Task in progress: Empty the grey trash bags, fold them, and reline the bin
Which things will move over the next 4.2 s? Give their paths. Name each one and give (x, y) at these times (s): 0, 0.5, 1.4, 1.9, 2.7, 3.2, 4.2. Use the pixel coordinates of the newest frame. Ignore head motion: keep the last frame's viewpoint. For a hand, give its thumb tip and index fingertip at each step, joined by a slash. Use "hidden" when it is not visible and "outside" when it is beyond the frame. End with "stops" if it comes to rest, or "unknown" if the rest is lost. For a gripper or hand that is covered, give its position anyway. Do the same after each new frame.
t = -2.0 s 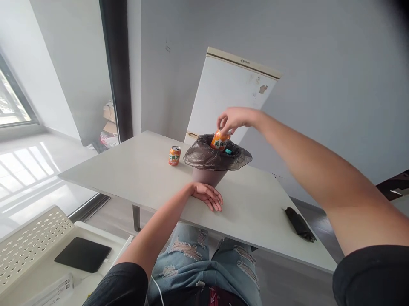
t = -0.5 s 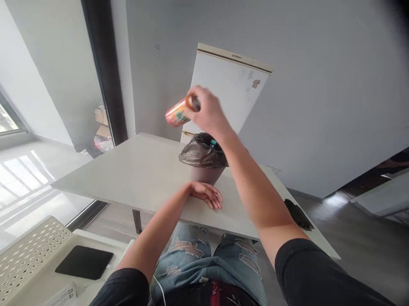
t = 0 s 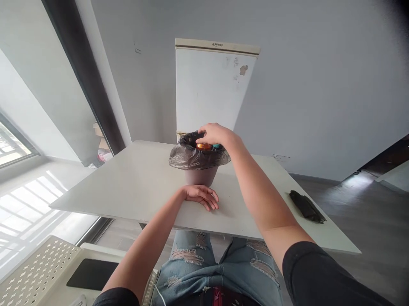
grey trash bag with bottles and cans: (197, 155) (197, 155) (211, 138) (217, 132) (216, 134) (212, 134) (220, 135)
left hand: (212, 200)/(217, 202) (215, 206)/(207, 206) (179, 165)/(164, 147) (182, 106)/(183, 115) (177, 122)/(175, 136) (194, 120)/(191, 125) (223, 125)/(222, 124)
right hand: (200, 142)/(199, 135) (244, 149)/(245, 154) (225, 155)/(236, 143) (245, 124)/(244, 125) (251, 117)/(249, 121) (230, 121)/(223, 126) (225, 121)/(225, 126)

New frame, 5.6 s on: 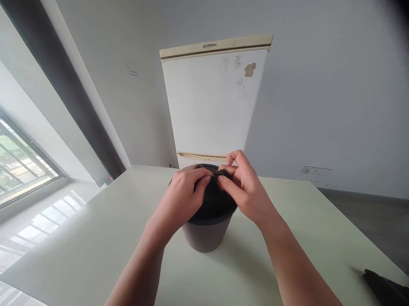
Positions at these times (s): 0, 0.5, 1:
grey trash bag with bottles and cans: (211, 194) (206, 194) (206, 186)
left hand: (207, 177)/(213, 185) (209, 171)/(212, 183) (192, 170)/(192, 165)
right hand: (217, 175)/(228, 170) (208, 184)/(212, 192) (227, 180)/(234, 190)

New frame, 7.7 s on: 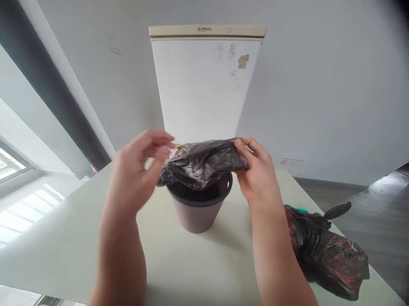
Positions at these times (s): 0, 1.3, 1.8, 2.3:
empty grey trash bag: (203, 163) (195, 148) (185, 172) (210, 172)
left hand: (164, 156)/(175, 143) (160, 139)/(159, 139) (144, 139)/(143, 146) (151, 159)/(170, 166)
right hand: (235, 138)/(235, 148) (242, 140)/(241, 139) (228, 157)/(238, 166) (276, 137)/(272, 133)

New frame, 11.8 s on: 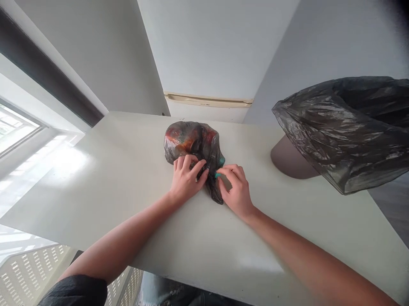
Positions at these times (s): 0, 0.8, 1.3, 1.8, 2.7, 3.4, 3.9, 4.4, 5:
grey trash bag with bottles and cans: (193, 149) (198, 152) (198, 156) (200, 156) (202, 158) (198, 156) (204, 157) (202, 160) (206, 165)
left hand: (203, 170)/(205, 163) (206, 177)/(212, 170) (207, 175)/(210, 177) (205, 173)/(207, 167) (186, 168)/(184, 164) (165, 155)/(169, 158) (197, 167)/(192, 158) (189, 166)/(188, 171) (188, 167)/(189, 174)
right hand: (222, 177)/(215, 175) (223, 179)/(219, 180) (223, 182)/(217, 172) (227, 174)/(225, 177) (242, 171)/(240, 169) (210, 190)/(205, 181) (218, 187)/(210, 169) (214, 187)/(212, 182) (216, 199)/(205, 204)

